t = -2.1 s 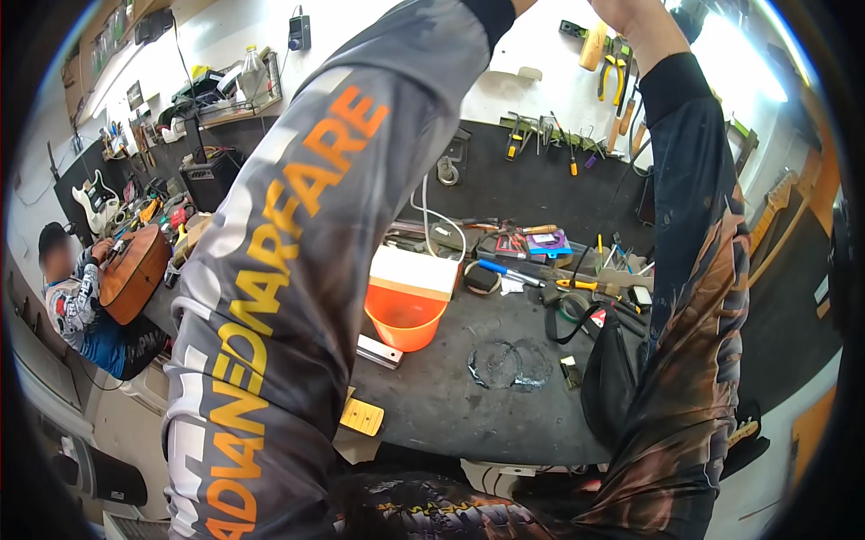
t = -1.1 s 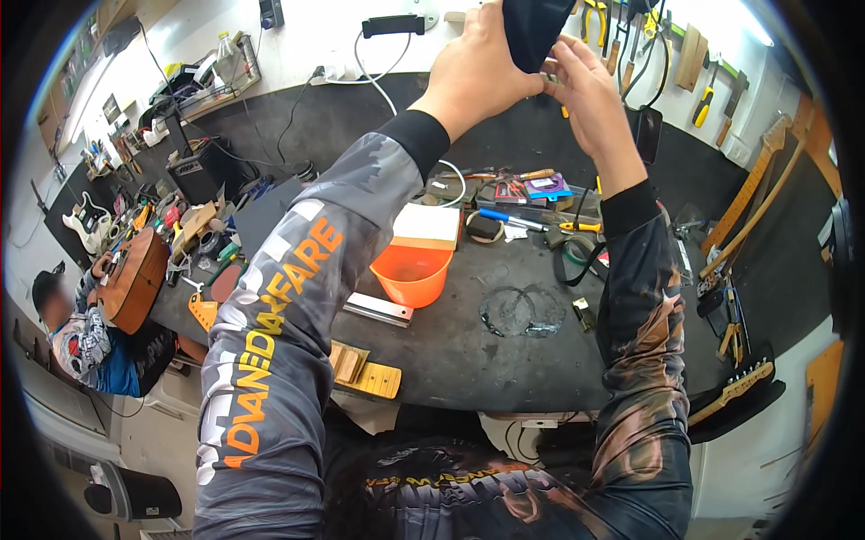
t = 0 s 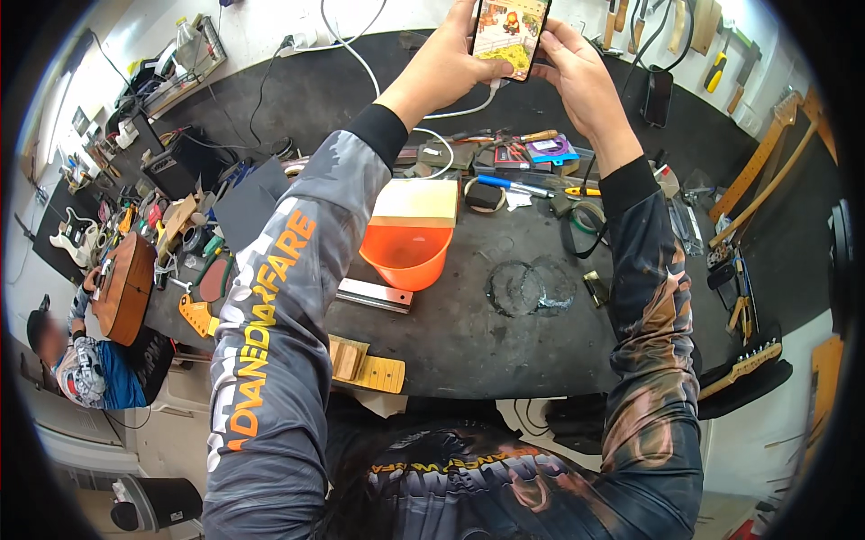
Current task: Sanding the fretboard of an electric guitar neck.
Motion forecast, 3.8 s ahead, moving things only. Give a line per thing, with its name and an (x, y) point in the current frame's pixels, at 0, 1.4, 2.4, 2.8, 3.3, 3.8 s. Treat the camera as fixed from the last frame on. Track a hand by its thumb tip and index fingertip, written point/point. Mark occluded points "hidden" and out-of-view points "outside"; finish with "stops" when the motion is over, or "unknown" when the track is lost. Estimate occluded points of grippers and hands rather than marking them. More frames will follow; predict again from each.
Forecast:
smartphone with white charging cable: (508, 35) (501, 28) (497, 12) outside outside outside
left hand: (520, 64)/outside (504, 53)/outside (491, 2)/outside outside outside outside
right hand: (547, 32)/(525, 21) (534, 15)/(512, 4) outside outside outside outside

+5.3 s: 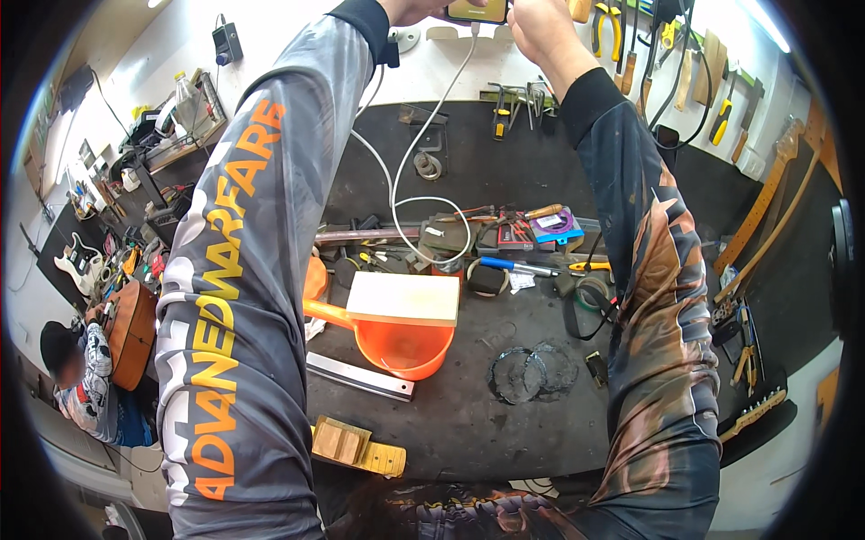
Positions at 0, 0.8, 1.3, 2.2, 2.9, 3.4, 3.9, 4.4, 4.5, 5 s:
smartphone with white charging cable: (477, 9) (481, 7) (449, 11) (461, 12) (451, 10) (462, 33) stops
black smartphone: (666, 146) (666, 146) (666, 146) (666, 146) (666, 146) (666, 146) (666, 146) (674, 141) (680, 143) (718, 208)
left hand: outside outside/(490, 1) outside outside (472, 1)/(481, 0) outside/(469, 3) (377, 121)/(360, 27) (238, 304)/(209, 229) (233, 301)/(205, 236) (419, 304)/(430, 241)
right hand: outside outside outside outside outside (548, 12)/(539, 7) (685, 151)/(697, 145) (654, 152)/(685, 159) (659, 150)/(692, 160) (669, 200)/(715, 194)

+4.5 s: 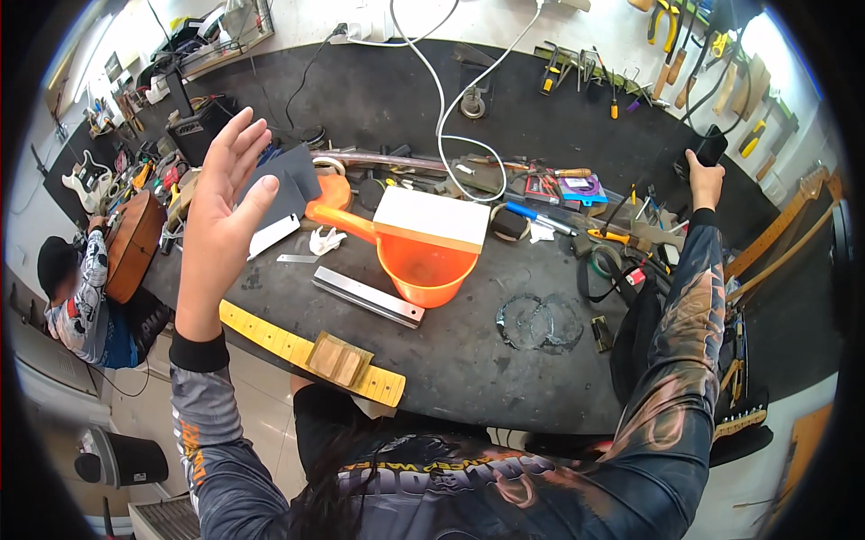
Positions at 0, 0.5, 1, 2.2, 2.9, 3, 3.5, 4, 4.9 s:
black smartphone: (710, 146) (747, 209) (678, 258) (670, 79) (650, 83) (652, 92) (637, 97) (618, 91) (606, 82)
left hand: (270, 180)/(254, 114) (473, 195)/(492, 143) (635, 179)/(629, 150) (649, 78)/(642, 10) (620, 115)/outside (629, 119)/outside (615, 115)/outside (617, 109)/outside (584, 89)/(603, 7)
right hand: (689, 148)/(717, 167) (694, 182)/(735, 193) (598, 194)/(680, 171) (687, 50)/(681, 38) (673, 56)/(667, 35) (671, 60)/(666, 38) (664, 66)/(660, 45) (652, 60)/(649, 40) (645, 63)/(645, 45)

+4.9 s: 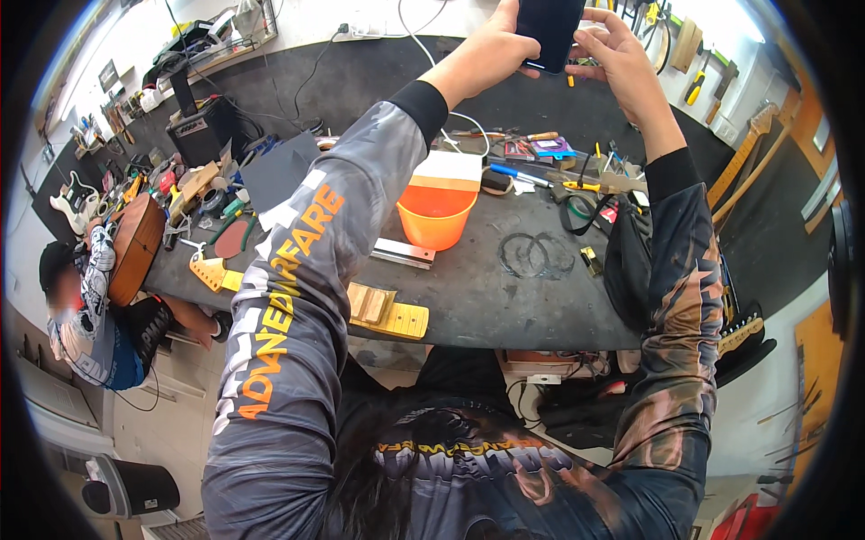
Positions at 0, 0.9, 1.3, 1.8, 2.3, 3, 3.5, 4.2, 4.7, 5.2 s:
black smartphone: (547, 30) (545, 34) (541, 35) (541, 37) (540, 39) outside outside outside outside outside
left hand: (539, 49)/outside (537, 65)/outside (538, 69)/outside (543, 69)/outside (546, 68)/outside outside outside unknown
right hand: (579, 29)/(579, 18) (578, 30)/(579, 19) (574, 31)/(574, 22) (572, 31)/(573, 22) (571, 31)/(570, 23) outside outside outside outside outside

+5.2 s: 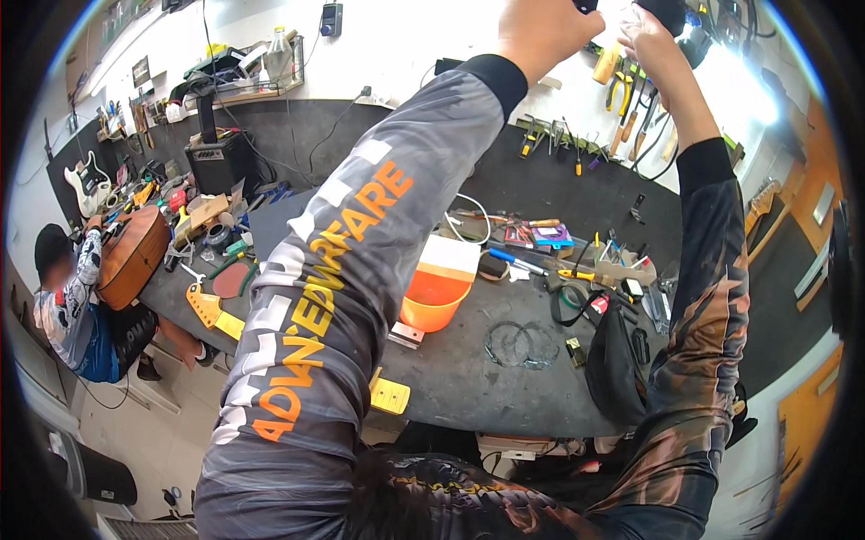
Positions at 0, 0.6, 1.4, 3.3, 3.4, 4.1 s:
black smartphone: (587, 4) hidden hidden outside outside outside
left hand: (594, 13)/outside outside outside outside outside outside
right hand: (616, 16)/(611, 6) outside outside outside outside outside

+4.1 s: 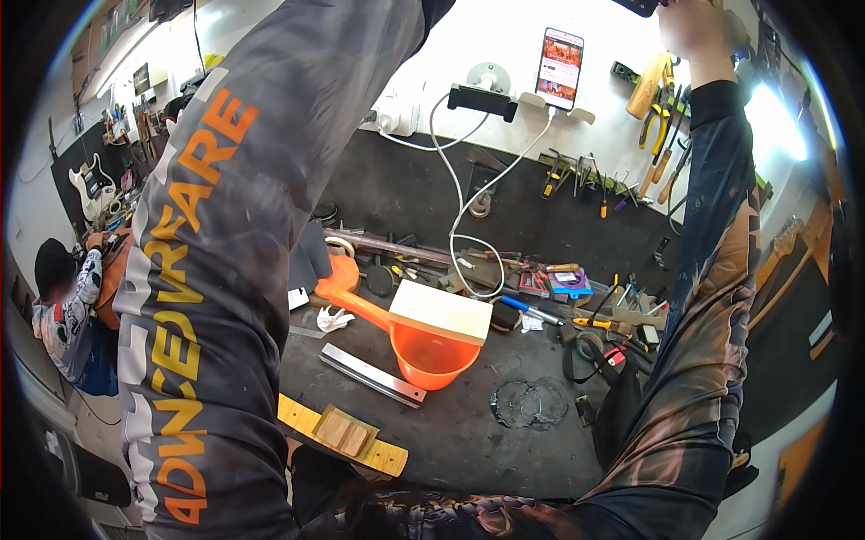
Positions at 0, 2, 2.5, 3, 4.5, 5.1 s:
black smartphone: (638, 5) hidden (640, 27) outside (637, 22) (646, 15)
right hand: outside (680, 15)/(650, 2) (691, 15)/(663, 2) outside (668, 55)/(664, 41) (649, 28)/(648, 20)

